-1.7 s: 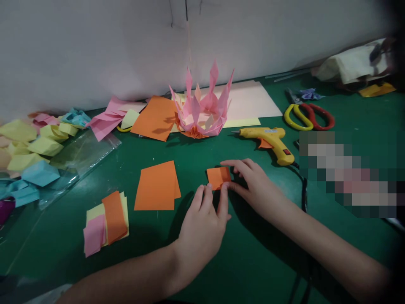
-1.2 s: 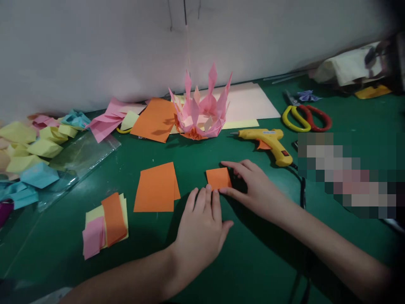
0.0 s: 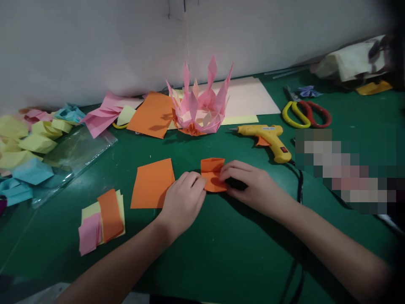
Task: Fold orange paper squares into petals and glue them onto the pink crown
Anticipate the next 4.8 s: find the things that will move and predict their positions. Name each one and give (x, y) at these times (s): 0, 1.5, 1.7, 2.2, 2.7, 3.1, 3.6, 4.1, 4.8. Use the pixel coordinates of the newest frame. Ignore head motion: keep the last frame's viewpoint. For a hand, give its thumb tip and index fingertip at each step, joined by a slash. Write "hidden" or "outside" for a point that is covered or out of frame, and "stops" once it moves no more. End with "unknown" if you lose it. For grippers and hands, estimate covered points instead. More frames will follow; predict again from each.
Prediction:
small folded orange paper: (213, 175) (212, 176) (212, 175) (211, 173) (210, 173) (215, 174) (210, 176) (213, 186) (209, 181)
left hand: (200, 186)/(206, 187) (201, 181)/(198, 187) (203, 192)/(208, 187) (206, 201)/(208, 186) (209, 203)/(210, 185) (213, 200)/(211, 186) (193, 184)/(205, 179) (207, 199)/(212, 189) (204, 188)/(206, 185)
right hand: (227, 182)/(221, 186) (217, 175)/(226, 184) (216, 176)/(224, 184) (215, 176)/(226, 182) (212, 175)/(230, 179) (223, 181)/(216, 162) (226, 182)/(221, 172) (225, 194)/(217, 195) (220, 184)/(217, 182)

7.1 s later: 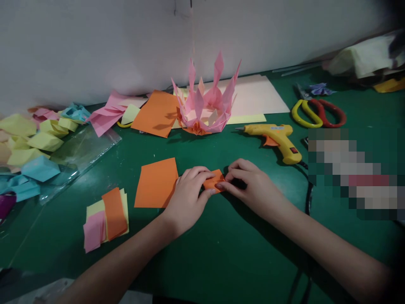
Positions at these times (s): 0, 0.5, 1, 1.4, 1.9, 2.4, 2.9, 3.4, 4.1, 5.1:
left hand: (213, 187)/(216, 178) (213, 189)/(218, 176) (211, 195)/(206, 195) (211, 193)/(211, 200) (213, 190)/(205, 201) (210, 187)/(214, 187) (214, 190)/(215, 192) (214, 190)/(214, 192) (211, 185)/(216, 177) (209, 180)/(206, 180)
right hand: (219, 182)/(226, 187) (218, 182)/(229, 184) (221, 193)/(229, 190) (222, 191)/(230, 193) (220, 184)/(229, 191) (220, 183)/(231, 188) (220, 183)/(232, 187) (215, 187)/(230, 189) (219, 191)/(216, 178) (224, 184)/(213, 169)

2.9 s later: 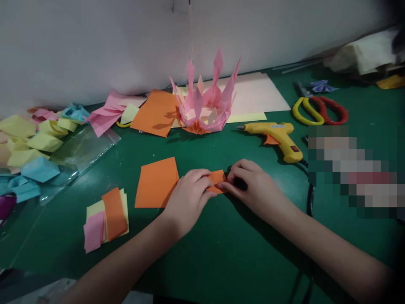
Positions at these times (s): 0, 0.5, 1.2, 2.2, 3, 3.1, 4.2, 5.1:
small folded orange paper: (216, 181) (216, 180) (217, 178) (215, 177) (217, 172) (215, 172) (215, 179) (211, 183)
left hand: (214, 189)/(215, 191) (214, 189)/(214, 192) (210, 185)/(216, 177) (209, 179)/(205, 180) (212, 179)/(201, 179) (216, 183)/(200, 181) (221, 186)/(220, 178) (215, 184)/(216, 174)
right hand: (220, 182)/(232, 186) (215, 186)/(230, 189) (219, 191)/(216, 178) (224, 184)/(213, 168) (232, 180)/(228, 173) (232, 175)/(229, 175) (233, 181)/(231, 187) (233, 188)/(219, 189)

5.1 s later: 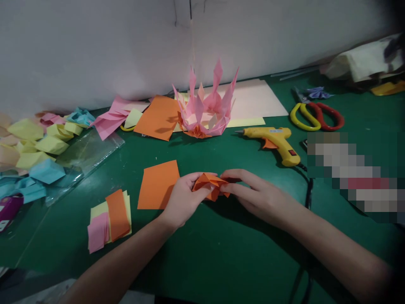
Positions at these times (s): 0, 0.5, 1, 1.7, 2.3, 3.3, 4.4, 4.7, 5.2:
small folded orange paper: (212, 185) (220, 195) (223, 199) (226, 207) (228, 210) (220, 196) (223, 187) (224, 190) (230, 190)
left hand: (216, 186)/(217, 177) (220, 193)/(217, 188) (220, 196)/(217, 190) (223, 201)/(220, 196) (227, 206)/(223, 205) (218, 197)/(220, 197) (206, 182)/(214, 185) (208, 182)/(218, 185) (213, 194)/(220, 195)
right hand: (233, 190)/(220, 191) (226, 188)/(233, 182) (227, 187)/(225, 186) (228, 192)/(225, 192) (230, 197)/(231, 203) (226, 195)/(220, 189) (221, 184)/(214, 170) (222, 181)/(211, 171) (220, 185)/(214, 173)

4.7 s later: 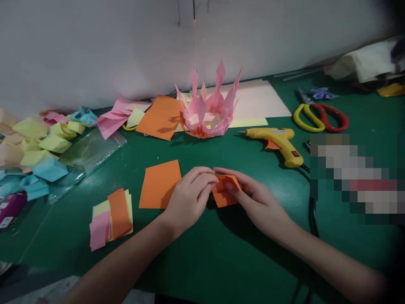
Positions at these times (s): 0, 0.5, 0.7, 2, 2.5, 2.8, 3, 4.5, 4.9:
small folded orange paper: (225, 190) (232, 190) (233, 190) (237, 189) (237, 192) (233, 190) (234, 190) (241, 184) (238, 188)
left hand: (210, 182)/(219, 186) (214, 194)/(222, 195) (223, 194)/(212, 180) (219, 181)/(218, 183) (214, 179)/(217, 183) (210, 182)/(213, 178) (211, 188)/(225, 182) (213, 189)/(220, 179) (215, 182)/(216, 184)
right hand: (224, 181)/(212, 171) (222, 185)/(216, 173) (224, 187)/(217, 175) (223, 192)/(217, 193) (224, 185)/(212, 186) (225, 180)/(212, 185) (224, 179)/(212, 184) (224, 180)/(219, 183) (222, 183)/(214, 186)

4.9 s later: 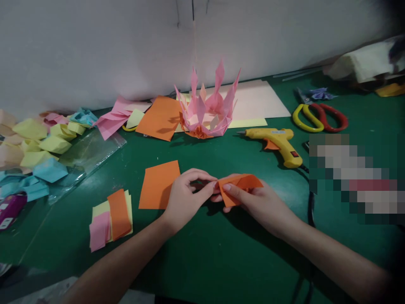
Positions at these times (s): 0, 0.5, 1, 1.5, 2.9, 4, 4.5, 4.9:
small folded orange paper: (238, 188) (235, 189) (233, 188) (241, 184) (223, 184) (221, 199) (221, 190) (223, 190)
left hand: (215, 183)/(215, 185) (218, 184)/(216, 188) (224, 192)/(216, 186) (235, 202)/(228, 186) (208, 174)/(207, 181) (211, 185)/(218, 182) (211, 187)/(218, 176) (221, 185)/(217, 190)
right hand: (221, 183)/(214, 186) (220, 186)/(217, 182) (221, 189)/(214, 173) (228, 185)/(222, 179) (223, 188)/(222, 187) (223, 185)/(223, 172) (222, 184)/(219, 187) (222, 186)/(217, 186)

